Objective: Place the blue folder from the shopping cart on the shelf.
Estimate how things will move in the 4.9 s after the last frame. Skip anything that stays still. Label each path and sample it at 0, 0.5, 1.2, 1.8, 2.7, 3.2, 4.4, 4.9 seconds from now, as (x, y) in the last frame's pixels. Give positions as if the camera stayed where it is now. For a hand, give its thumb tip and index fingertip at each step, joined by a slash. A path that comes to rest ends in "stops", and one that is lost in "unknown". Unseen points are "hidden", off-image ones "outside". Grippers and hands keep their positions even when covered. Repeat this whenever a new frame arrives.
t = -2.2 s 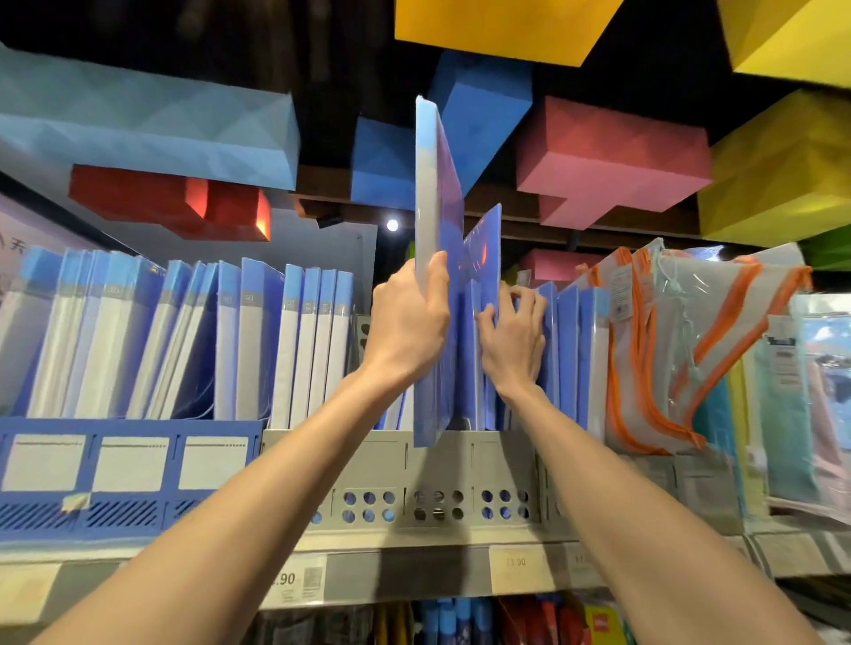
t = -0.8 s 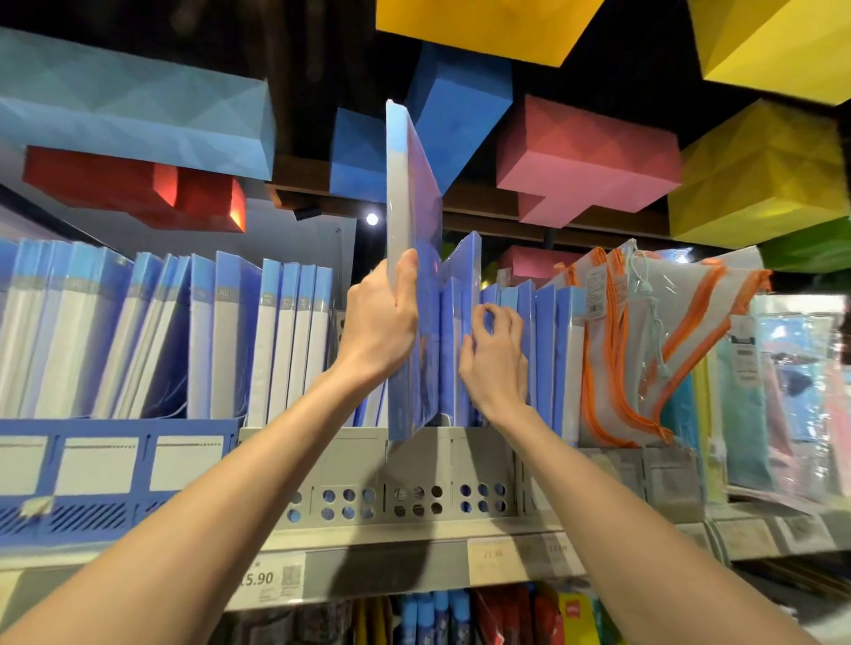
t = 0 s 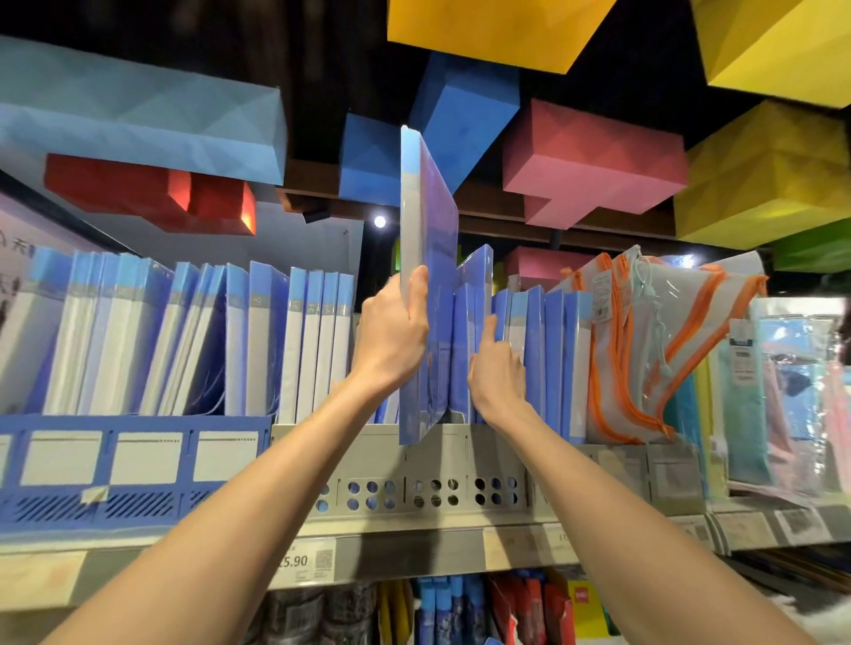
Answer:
blue folder with white spine label: (427, 282) (427, 289) (437, 288) (477, 285) (403, 325) (413, 355) hidden hidden
left hand: (423, 268)/(427, 299) (424, 276)/(433, 305) (438, 269)/(458, 281) (427, 344)/(437, 299) (386, 340)/(386, 292) (387, 344)/(390, 307) outside outside
right hand: (484, 362)/(500, 312) (492, 349)/(492, 329) (441, 303)/(441, 280) (480, 305)/(486, 308) (389, 342)/(397, 312) (412, 376)/(413, 375) outside outside

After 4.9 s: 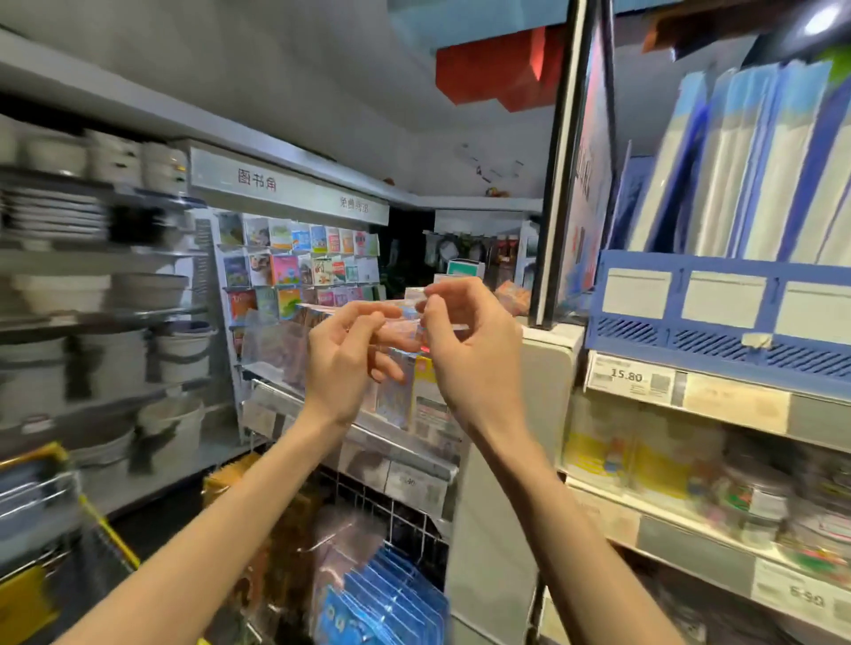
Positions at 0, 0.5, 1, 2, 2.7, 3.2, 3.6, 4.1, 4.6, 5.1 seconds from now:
left hand: (378, 314)/(399, 321) (233, 336)/(252, 338) (175, 384)/(195, 383) (26, 613)/(28, 623) outside outside outside outside (14, 566)/(16, 589) outside/(1, 488)
right hand: (435, 297)/(424, 299) (272, 350)/(269, 347) (183, 407)/(183, 402) (76, 598)/(81, 597) outside outside outside outside outside/(23, 587) outside/(28, 472)

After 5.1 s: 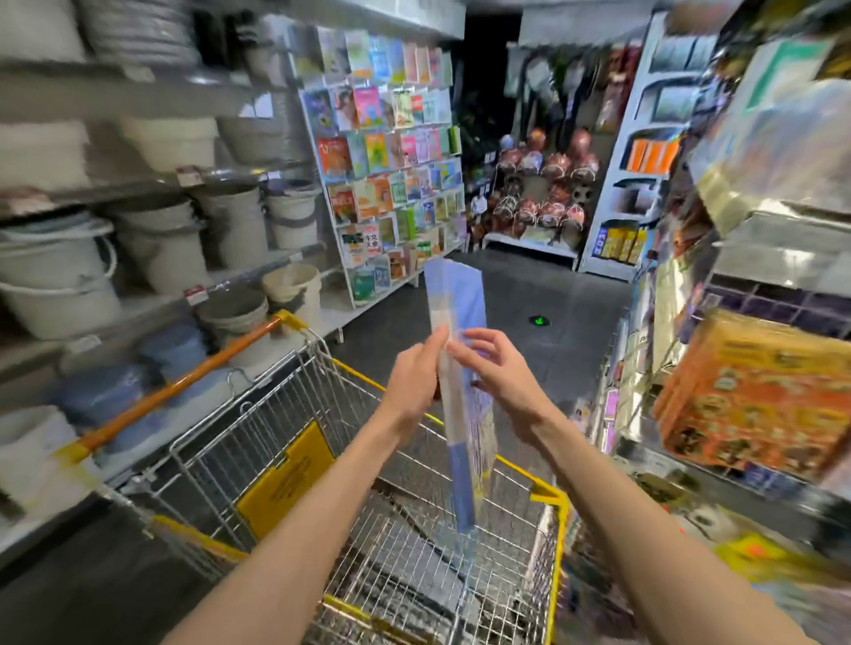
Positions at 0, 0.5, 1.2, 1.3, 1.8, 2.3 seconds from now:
blue folder in plastic wrap: (461, 392) (536, 259) (649, 176) (649, 175) (650, 163) outside
left hand: (442, 330)/(464, 360) (536, 162)/(582, 173) outside outside outside outside
right hand: (447, 351)/(459, 342) (544, 186)/(564, 148) (745, 24)/outside (746, 24)/outside outside outside

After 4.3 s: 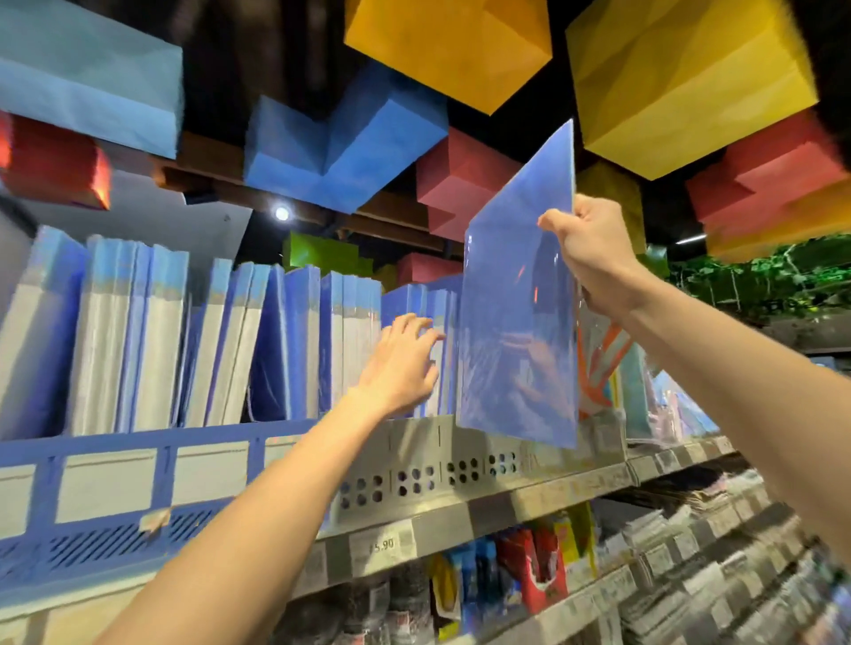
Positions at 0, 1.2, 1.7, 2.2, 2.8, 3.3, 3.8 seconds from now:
blue folder in plastic wrap: (520, 303) (494, 303) (456, 316) (438, 329) (440, 351) stops
left hand: (432, 361)/(440, 331) (440, 362)/(435, 332) (454, 365)/(442, 326) (460, 373)/(438, 328) (456, 393)/(438, 322) (432, 375)/(424, 320) (428, 374)/(423, 327)
right hand: (540, 214)/(546, 230) (505, 258)/(523, 268) (464, 274)/(474, 283) (437, 272)/(435, 294) (437, 320)/(425, 320) (441, 351)/(431, 340) (442, 358)/(435, 339)

